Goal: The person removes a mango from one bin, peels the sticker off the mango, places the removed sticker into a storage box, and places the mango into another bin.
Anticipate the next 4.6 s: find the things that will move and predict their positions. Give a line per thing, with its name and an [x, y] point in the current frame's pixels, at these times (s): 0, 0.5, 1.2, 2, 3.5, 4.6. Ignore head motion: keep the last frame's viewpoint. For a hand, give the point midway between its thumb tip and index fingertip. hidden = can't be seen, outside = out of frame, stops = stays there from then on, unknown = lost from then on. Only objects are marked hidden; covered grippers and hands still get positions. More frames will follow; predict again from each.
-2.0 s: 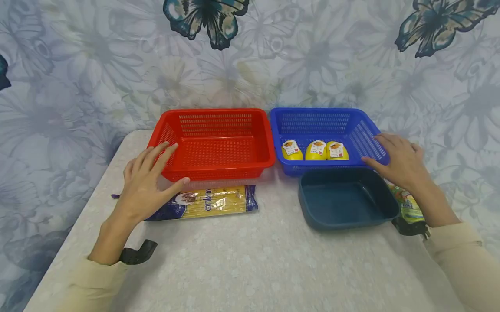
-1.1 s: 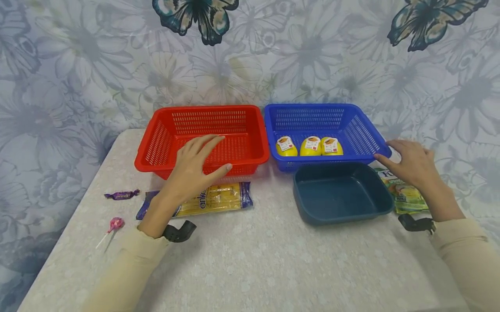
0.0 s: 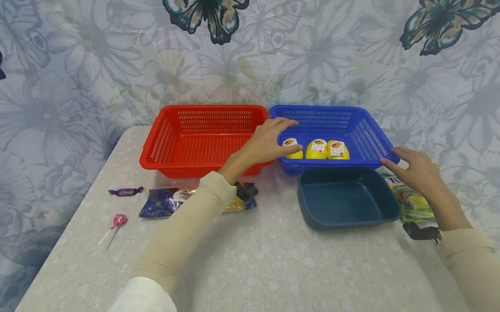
yellow mango: [338, 152] [338, 152] [338, 152] [339, 152] [342, 137] [307, 160]
white fruit sticker: [337, 149] [337, 149] [337, 149] [336, 149] [341, 130] [306, 156]
left hand: [293, 136] [311, 138] [325, 141] [329, 148] [338, 133] [302, 158]

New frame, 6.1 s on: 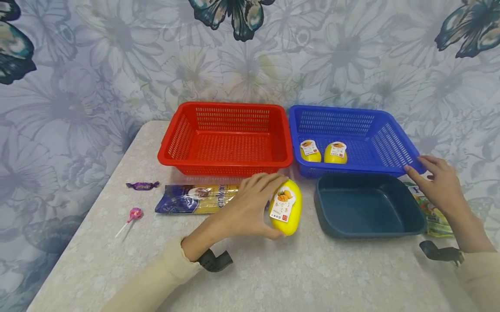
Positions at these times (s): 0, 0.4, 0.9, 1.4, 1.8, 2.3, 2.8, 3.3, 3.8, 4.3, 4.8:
yellow mango: [285, 207] [278, 216] [274, 229] [270, 233] [270, 235] [272, 235] [270, 234] [269, 233] [269, 232] [272, 234] [274, 233]
white fruit sticker: [283, 204] [276, 212] [271, 227] [268, 230] [268, 231] [270, 232] [269, 231] [267, 229] [272, 228] [274, 229] [276, 228]
left hand: [280, 206] [273, 214] [268, 228] stops
right hand: [406, 163] [406, 163] [406, 163] [406, 163] [395, 162] [287, 218] [272, 224] [271, 222] [272, 220] [274, 219] [276, 219]

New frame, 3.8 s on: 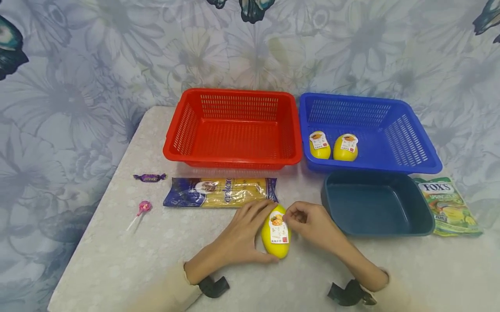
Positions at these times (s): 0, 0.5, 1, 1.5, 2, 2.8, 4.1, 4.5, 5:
white fruit sticker: [278, 228] [281, 229] [284, 227] [299, 214] [340, 190] [360, 191] [341, 206] stops
right hand: [279, 220] [281, 219] [283, 219] [300, 209] [344, 189] [363, 193] [320, 170] [304, 164] [293, 159]

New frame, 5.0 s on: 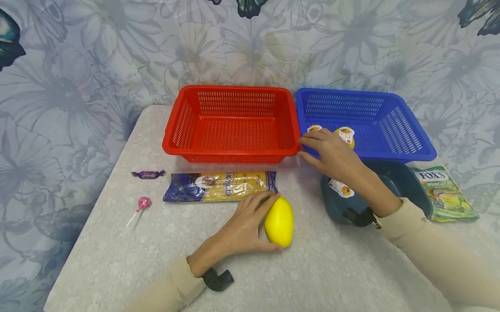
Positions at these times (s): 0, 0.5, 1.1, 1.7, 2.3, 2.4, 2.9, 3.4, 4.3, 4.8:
yellow mango: [279, 222] [279, 223] [269, 186] [263, 126] [271, 108] [272, 108] [271, 114] [272, 125] stops
left hand: [274, 220] [273, 221] [262, 186] [257, 124] [265, 105] [268, 107] [266, 112] [264, 123] [261, 112] [259, 107]

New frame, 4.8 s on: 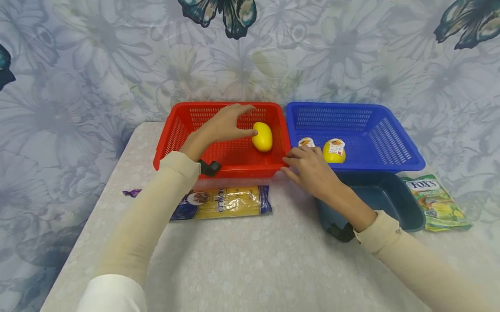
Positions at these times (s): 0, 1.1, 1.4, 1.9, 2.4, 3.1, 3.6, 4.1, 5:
left hand: [249, 121] [201, 149] [182, 156] [159, 165] [156, 169] stops
right hand: [276, 167] [275, 167] [275, 168] [275, 167] [277, 167] [309, 162] [335, 160] [360, 157] [392, 157]

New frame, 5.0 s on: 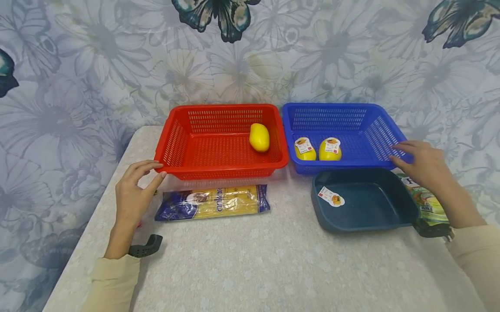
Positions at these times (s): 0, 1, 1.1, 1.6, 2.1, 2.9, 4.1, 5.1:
yellow mango with sticker: [330, 150] [330, 150] [330, 150] [330, 150] [330, 150] [330, 150] [334, 150] [337, 142]
left hand: [156, 169] [157, 160] [162, 154] [230, 137] [286, 132] [322, 137] [325, 148] [331, 140]
right hand: [386, 153] [403, 156] stops

